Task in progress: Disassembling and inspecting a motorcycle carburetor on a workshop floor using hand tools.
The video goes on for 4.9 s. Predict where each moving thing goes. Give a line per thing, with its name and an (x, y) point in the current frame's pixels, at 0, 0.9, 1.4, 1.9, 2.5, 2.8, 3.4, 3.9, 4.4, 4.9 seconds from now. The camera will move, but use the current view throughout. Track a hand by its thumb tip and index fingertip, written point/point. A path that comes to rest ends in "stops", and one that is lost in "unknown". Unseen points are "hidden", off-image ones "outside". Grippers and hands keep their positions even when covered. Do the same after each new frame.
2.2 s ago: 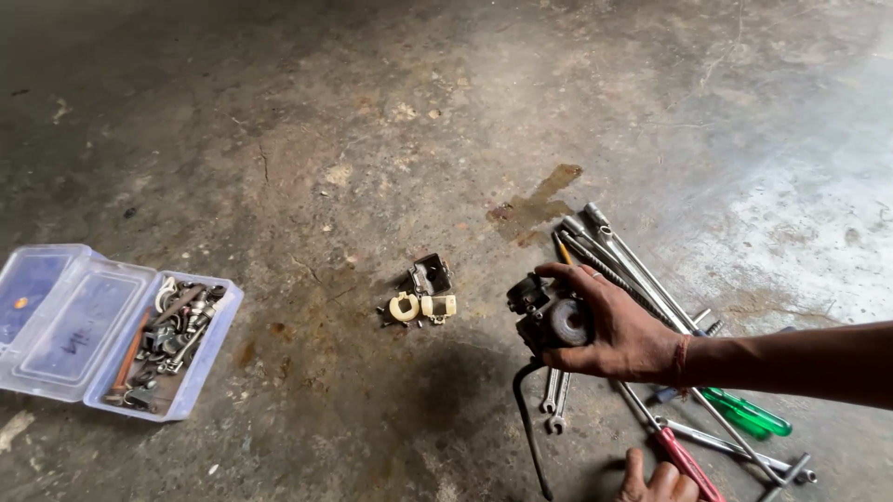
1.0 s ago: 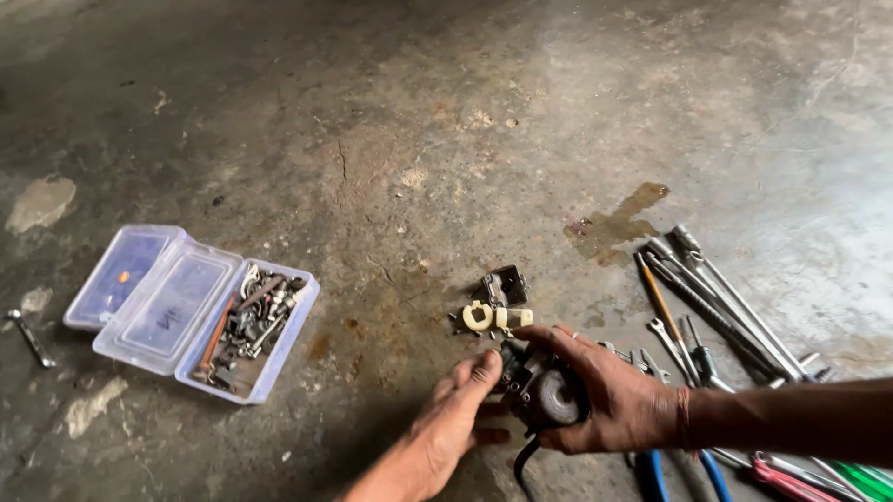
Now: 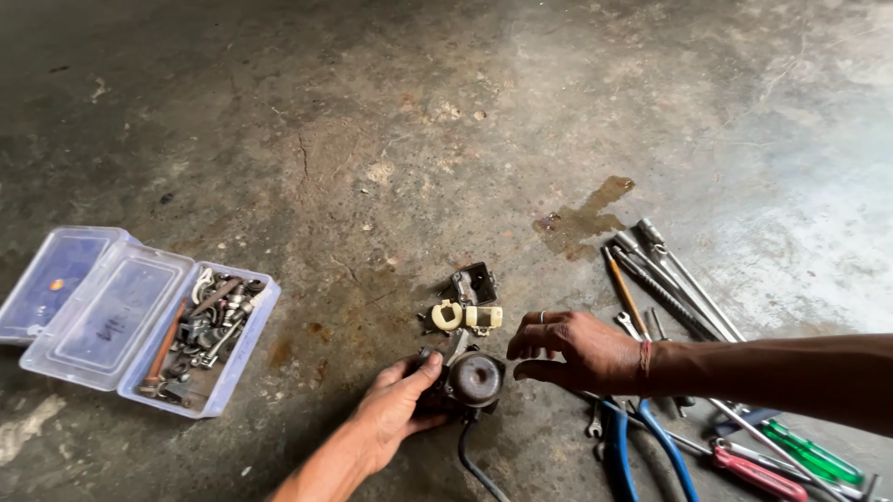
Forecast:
carburetor with attached hose: (466, 381) (467, 375) (468, 370) (484, 393) stops
green-handled screwdriver: (802, 448) (802, 448) hidden hidden (541, 320) (572, 344) (588, 344) (604, 356) (609, 374) (645, 472)
left hand: (435, 356)/(444, 362) (418, 384)/(408, 373) (430, 386)/(411, 349) (473, 352)/(474, 330) (521, 326)/(517, 329) (527, 337)/(520, 334) (524, 338)/(522, 337) (531, 338)/(525, 332) (534, 343)/(526, 339) (535, 351)/(547, 303)
right hand: (519, 374)/(514, 358) (775, 415)/(767, 397) unknown

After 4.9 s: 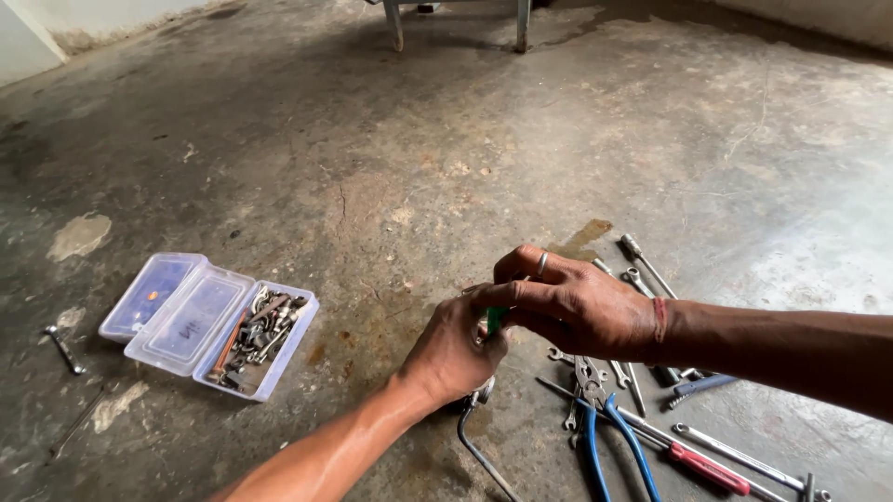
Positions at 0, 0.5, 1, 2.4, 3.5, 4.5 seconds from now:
green-handled screwdriver: (494, 318) (505, 307) (498, 310) (494, 315) (499, 303) (446, 311)
left hand: (501, 332)/(511, 298) (513, 324)/(509, 299) (508, 325)/(506, 288) (510, 330)/(502, 315) (503, 324)/(500, 308) (443, 334)/(449, 323)
right hand: (509, 329)/(476, 299) (515, 318)/(498, 289) (510, 306)/(488, 292) (501, 314)/(481, 306) (505, 297)/(486, 290) (446, 307)/(433, 286)

